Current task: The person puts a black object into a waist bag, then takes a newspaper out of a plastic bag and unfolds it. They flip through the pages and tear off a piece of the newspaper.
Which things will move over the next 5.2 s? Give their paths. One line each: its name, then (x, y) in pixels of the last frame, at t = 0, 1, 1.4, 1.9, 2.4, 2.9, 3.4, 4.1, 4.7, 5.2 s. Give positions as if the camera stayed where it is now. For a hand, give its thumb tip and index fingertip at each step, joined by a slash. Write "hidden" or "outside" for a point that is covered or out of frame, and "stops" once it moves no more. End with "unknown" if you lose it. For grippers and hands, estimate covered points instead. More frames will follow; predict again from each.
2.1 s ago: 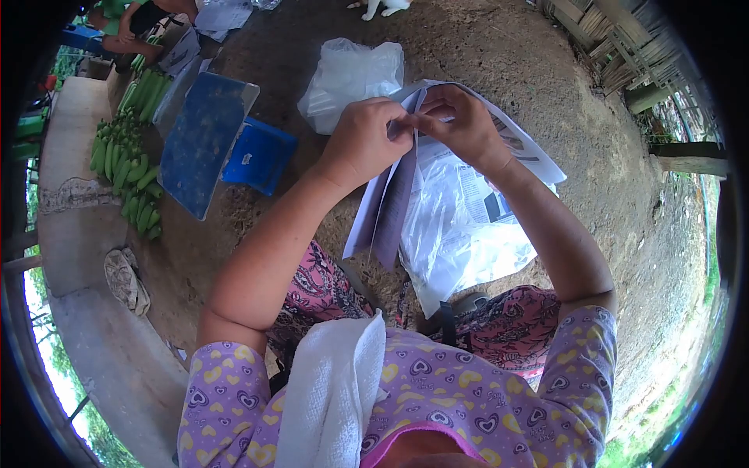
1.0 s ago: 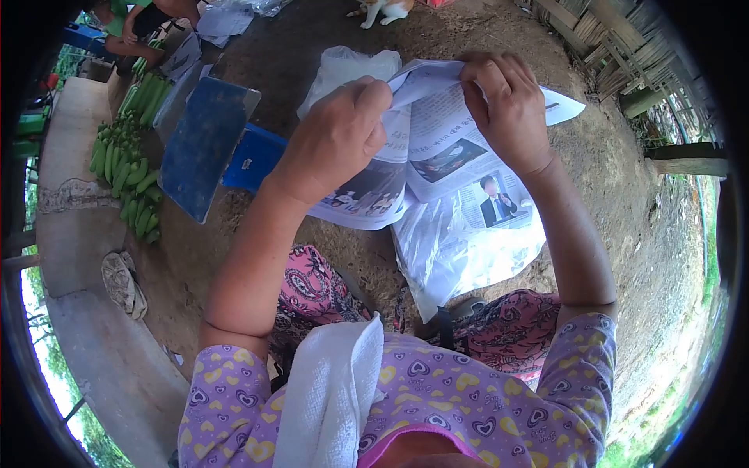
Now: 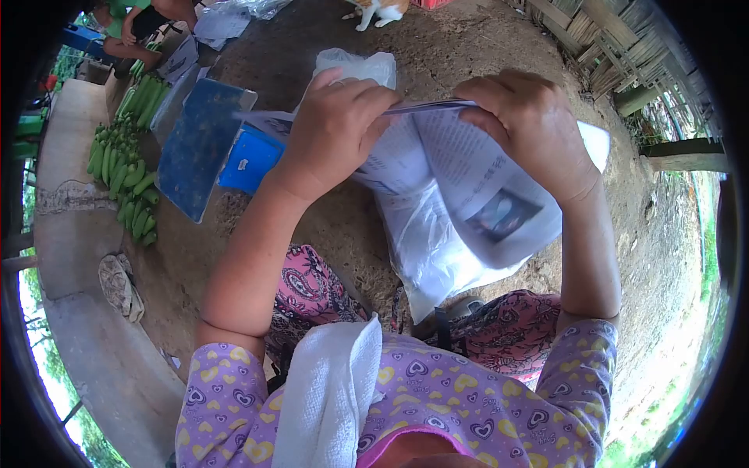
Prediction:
newspaper: (439, 164) (408, 240) (411, 208) (428, 182) (453, 183) (518, 174) (478, 194) (482, 195) (470, 217) (462, 220)
left hand: (393, 116)/(392, 101) (416, 196)/(394, 188) (391, 199)/(357, 181) (385, 200)/(364, 169) (337, 203)/(324, 182) (406, 81)/(402, 71) (411, 121)/(401, 115) (408, 127)/(404, 122) (388, 148)/(381, 142) (463, 172)/(468, 159)
right hand: (474, 116)/(465, 83) (415, 206)/(443, 187) (461, 167)/(461, 149) (479, 165)/(499, 153) (524, 180)/(527, 167) (623, 156)/(624, 145) (556, 181)/(558, 179) (567, 190)/(564, 187) (557, 207)/(554, 204) (551, 194)/(547, 195)

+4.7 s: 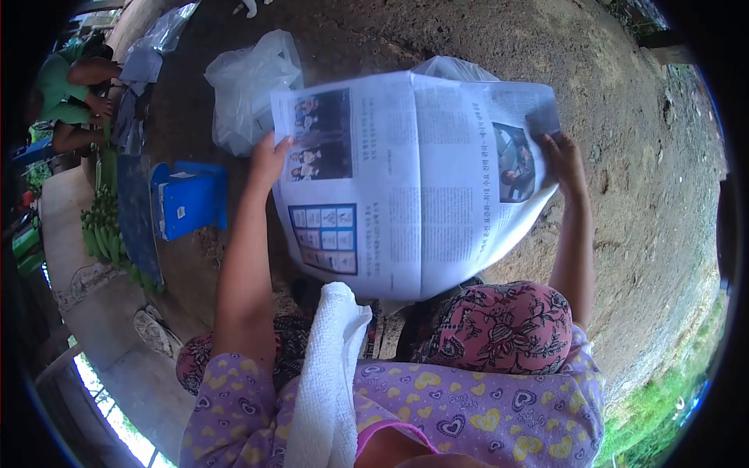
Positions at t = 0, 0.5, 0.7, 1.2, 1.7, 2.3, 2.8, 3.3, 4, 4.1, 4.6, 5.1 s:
newspaper: (415, 185) (416, 186) (415, 185) (412, 190) (411, 195) (409, 195) (405, 195) (409, 191) (406, 188) (405, 189) stops
left hand: (291, 139)/(286, 134) (395, 127)/(397, 109) (401, 125)/(399, 101) (404, 129)/(409, 106) (408, 130)/(414, 106) (409, 130)/(411, 107) stops
right hand: (542, 136)/(538, 132) (533, 118)/(529, 119) (525, 114)/(521, 116) (531, 141)/(525, 142) (530, 164)/(524, 167) (528, 165)/(520, 166) (526, 180)/(519, 180) (484, 117)/(490, 98) (544, 133)/(529, 134) (528, 133)/(522, 133) (526, 164)/(516, 163) (524, 182)/(515, 178)

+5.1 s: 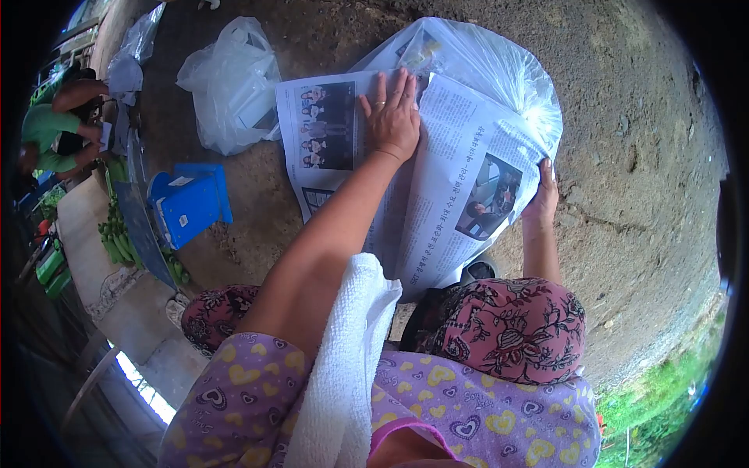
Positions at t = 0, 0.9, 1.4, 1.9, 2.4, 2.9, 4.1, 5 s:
newspaper: (410, 178) (415, 167) (409, 168) (405, 179) (418, 183) (415, 181) (410, 169) (347, 172)
left hand: (415, 109)/(411, 77) (409, 131)/(412, 101) (412, 131)/(415, 101) (412, 131)/(416, 101) (413, 144)/(418, 116) unknown
right hand: (547, 160)/(536, 153) (551, 108)/(546, 111) (551, 156)/(544, 153) (559, 170)/(552, 165) (550, 178)/(543, 176) (548, 202)/(540, 199) (539, 194)/(536, 189) (544, 232)/(537, 215)

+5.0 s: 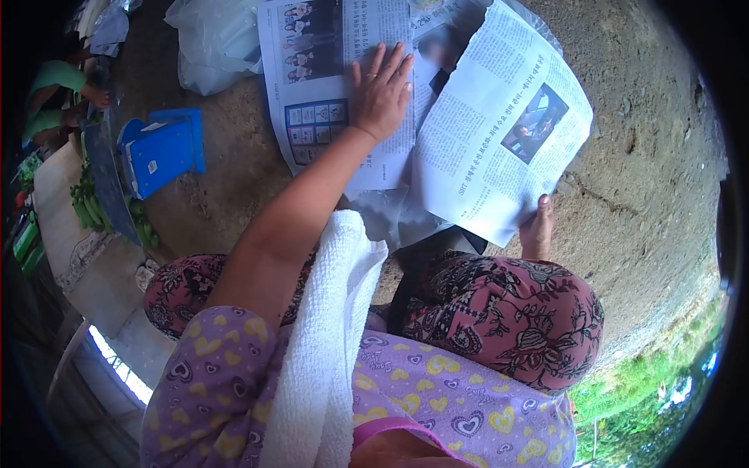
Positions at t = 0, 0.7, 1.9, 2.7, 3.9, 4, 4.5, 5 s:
newspaper: (345, 94) hidden (340, 83) (325, 84) stops
torn newspaper half: (501, 126) (506, 128) (584, 106) (444, 115) (432, 42) (435, 43) (440, 58) (434, 62)
right hand: (546, 194)/(535, 180) (540, 191)/(537, 187) (597, 169)/(592, 167) (539, 165)/(540, 141) (497, 75)/(496, 73) (506, 76)/(501, 69) (493, 115)/(489, 104) (495, 104)/(503, 104)

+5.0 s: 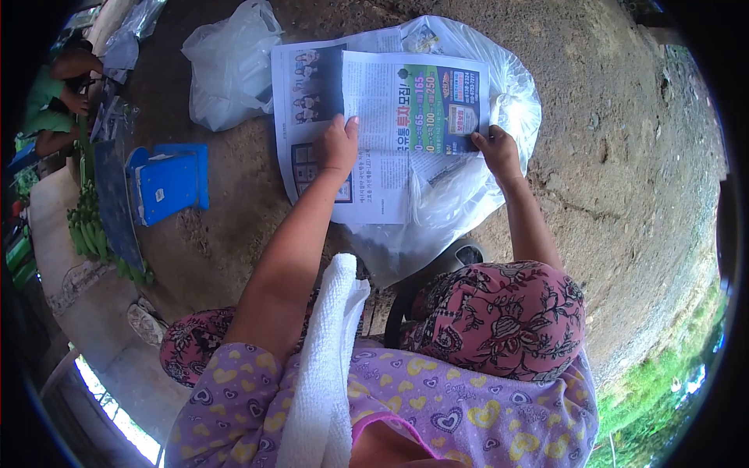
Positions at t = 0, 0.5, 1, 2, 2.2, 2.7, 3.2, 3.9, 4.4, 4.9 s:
left hand: (355, 118)/(344, 129) (357, 118)/(344, 124) (357, 119)/(333, 104) (365, 121)/(341, 108) (366, 121)/(341, 109) (365, 120)/(342, 108) (366, 119)/(343, 108) (368, 137)/(352, 114) (363, 129)/(352, 112) (361, 136)/(353, 128)
right hand: (472, 136)/(480, 136) (478, 132)/(485, 132) (480, 132)/(491, 113) (400, 112)/(409, 81) (442, 88)/(459, 63) (385, 109)/(381, 78) (389, 128)/(396, 91) (446, 109)/(462, 84) (441, 71)/(452, 46) (440, 103)/(453, 76)

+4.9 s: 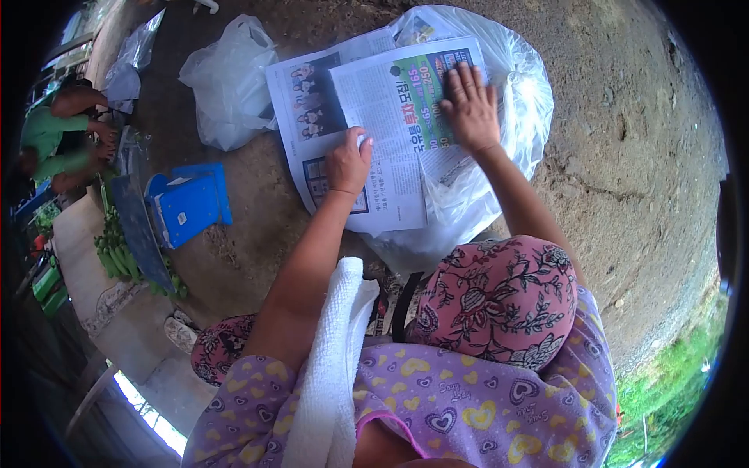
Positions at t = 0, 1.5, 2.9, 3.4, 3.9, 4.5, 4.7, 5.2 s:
torn newspaper half: (412, 97) (372, 128) (389, 151) (418, 177) (408, 189) (333, 183) (322, 171) (304, 149)
left hand: (368, 140)/(359, 133) (276, 126)/(272, 122) (347, 156)/(337, 149) (361, 190)/(344, 184) (315, 220)/(285, 199) (148, 232)/(142, 200) (132, 220)/(130, 193) (95, 215)/(101, 187)
right hand: (444, 97)/(453, 67) (457, 117)/(469, 116) (382, 164)/(386, 147) (378, 200)/(377, 170) (406, 192)/(401, 167) (434, 164)/(433, 144) (446, 151)/(443, 136) (485, 129)/(487, 118)

